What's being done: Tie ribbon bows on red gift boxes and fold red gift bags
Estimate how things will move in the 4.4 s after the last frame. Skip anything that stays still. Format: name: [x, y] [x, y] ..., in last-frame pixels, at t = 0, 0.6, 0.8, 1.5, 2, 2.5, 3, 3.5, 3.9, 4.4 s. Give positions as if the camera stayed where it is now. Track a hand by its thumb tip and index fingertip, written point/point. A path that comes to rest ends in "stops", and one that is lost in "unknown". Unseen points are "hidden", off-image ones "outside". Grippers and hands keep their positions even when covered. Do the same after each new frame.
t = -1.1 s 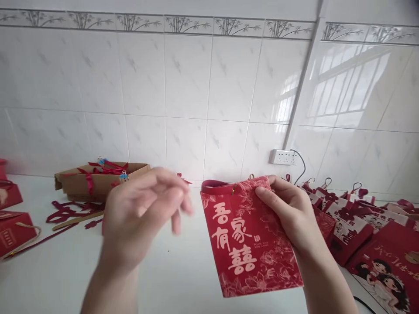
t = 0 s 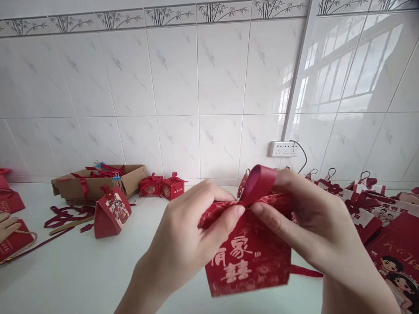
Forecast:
red floral gift bag with ribbon loop: [247, 246] [236, 256] [248, 259] [234, 227] [257, 224] [278, 277] [250, 213] [241, 211] [250, 203] [251, 205]
left hand: [233, 205]/[232, 213] [240, 194]/[234, 169] [250, 211]/[227, 166] [231, 180]/[224, 186] [226, 191]/[225, 198] [236, 215]/[235, 221] [206, 166]/[224, 181] [221, 176]/[201, 207] [226, 187]/[214, 227] [227, 189]/[211, 230]
right hand: [255, 206]/[250, 194] [259, 207]/[256, 217] [244, 205]/[243, 211] [250, 180]/[247, 178] [254, 240]/[246, 238] [240, 206]/[236, 188] [255, 176]/[266, 187] [230, 190]/[240, 181] [237, 194]/[238, 188] [238, 197]/[240, 194]

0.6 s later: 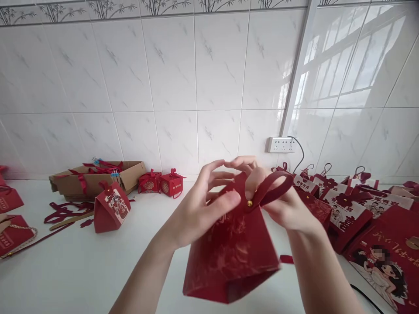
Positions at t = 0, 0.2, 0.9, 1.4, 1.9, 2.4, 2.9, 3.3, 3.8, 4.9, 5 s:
red floral gift bag with ribbon loop: [230, 244] [242, 247] [230, 218] [250, 214] [270, 262] [245, 205] [237, 204] [244, 195] [246, 197] [240, 208] [240, 208]
left hand: [235, 186]/[230, 163] [245, 203]/[223, 161] [227, 174]/[221, 180] [222, 184]/[221, 191] [231, 206]/[230, 212] [202, 160]/[221, 175] [217, 169]/[198, 200] [222, 180]/[210, 219] [223, 182]/[207, 221] [219, 177]/[201, 213] [220, 177]/[203, 213]
right hand: [253, 198]/[250, 208] [239, 197]/[238, 203] [246, 174]/[243, 172] [247, 229]/[239, 227] [235, 198]/[233, 182] [251, 170]/[261, 180] [226, 183]/[236, 175] [233, 187]/[234, 181] [234, 190]/[235, 186] [237, 187]/[233, 186] [237, 187]/[233, 190]

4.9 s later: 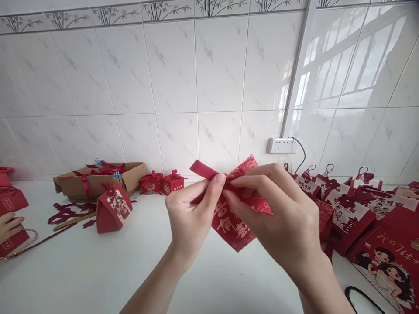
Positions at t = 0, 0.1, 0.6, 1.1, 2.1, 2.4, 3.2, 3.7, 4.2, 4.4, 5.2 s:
red floral gift bag with ribbon loop: [240, 208] [240, 208] [238, 216] [243, 238] [240, 245] [237, 241] [239, 239] [237, 241] [239, 243] [242, 244] [245, 244]
left hand: [219, 177]/[202, 213] [220, 177]/[203, 213] [223, 176]/[197, 206] [226, 178]/[219, 194] [228, 181]/[230, 190] [228, 187]/[231, 196] [229, 189]/[234, 197] [231, 188]/[234, 193] [229, 189]/[233, 195] stops
right hand: [236, 187]/[233, 186] [236, 187]/[233, 190] [237, 190]/[240, 176] [232, 191]/[238, 193] [234, 191]/[239, 183] [234, 194]/[236, 195] stops

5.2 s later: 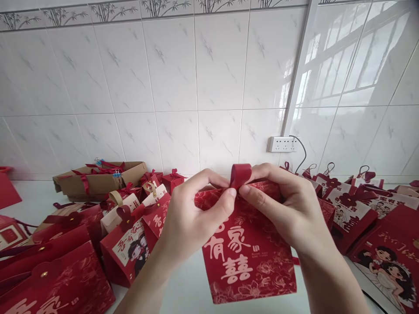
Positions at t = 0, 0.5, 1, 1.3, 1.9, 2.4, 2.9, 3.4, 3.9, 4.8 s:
red floral gift bag with ribbon loop: [247, 244] [245, 241] [234, 241] [235, 242] [236, 243] [236, 258] [237, 254] [239, 255] [240, 257] [242, 249]
left hand: [230, 189]/[233, 193] [232, 190]/[230, 179] [229, 188]/[224, 176] [230, 191]/[223, 183] [231, 191]/[225, 189] [236, 205]/[233, 189] [237, 207]/[233, 185] [231, 199]/[231, 187] [227, 195]/[229, 183] [235, 189]/[242, 185]
right hand: [240, 187]/[239, 191] [241, 188]/[237, 185] [238, 198]/[233, 186] [240, 195]/[240, 199] [240, 194]/[244, 201] [237, 197]/[244, 207] [239, 195]/[243, 206] [239, 197]/[235, 199] [236, 194]/[239, 201] [239, 190]/[240, 198]

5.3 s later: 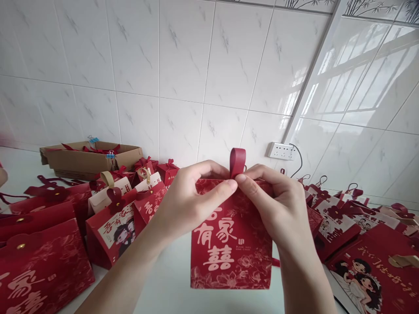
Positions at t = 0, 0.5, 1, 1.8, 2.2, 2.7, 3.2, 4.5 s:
red floral gift bag with ribbon loop: [232, 235] [229, 246] [223, 239] [231, 241] [223, 245] [228, 249] [215, 203] [235, 230]
left hand: [235, 179]/[236, 183] [238, 186]/[237, 180] [240, 196]/[234, 179] [240, 193]/[240, 182] [235, 192]/[226, 177] [232, 187]/[228, 174] [216, 174]/[217, 166] [242, 190]/[232, 196]
right hand: [237, 176]/[236, 189] [241, 174]/[239, 184] [239, 169]/[238, 185] [239, 187]/[231, 177] [237, 190]/[230, 180] [237, 189]/[229, 186] [226, 176]/[230, 165] [241, 173]/[251, 193]

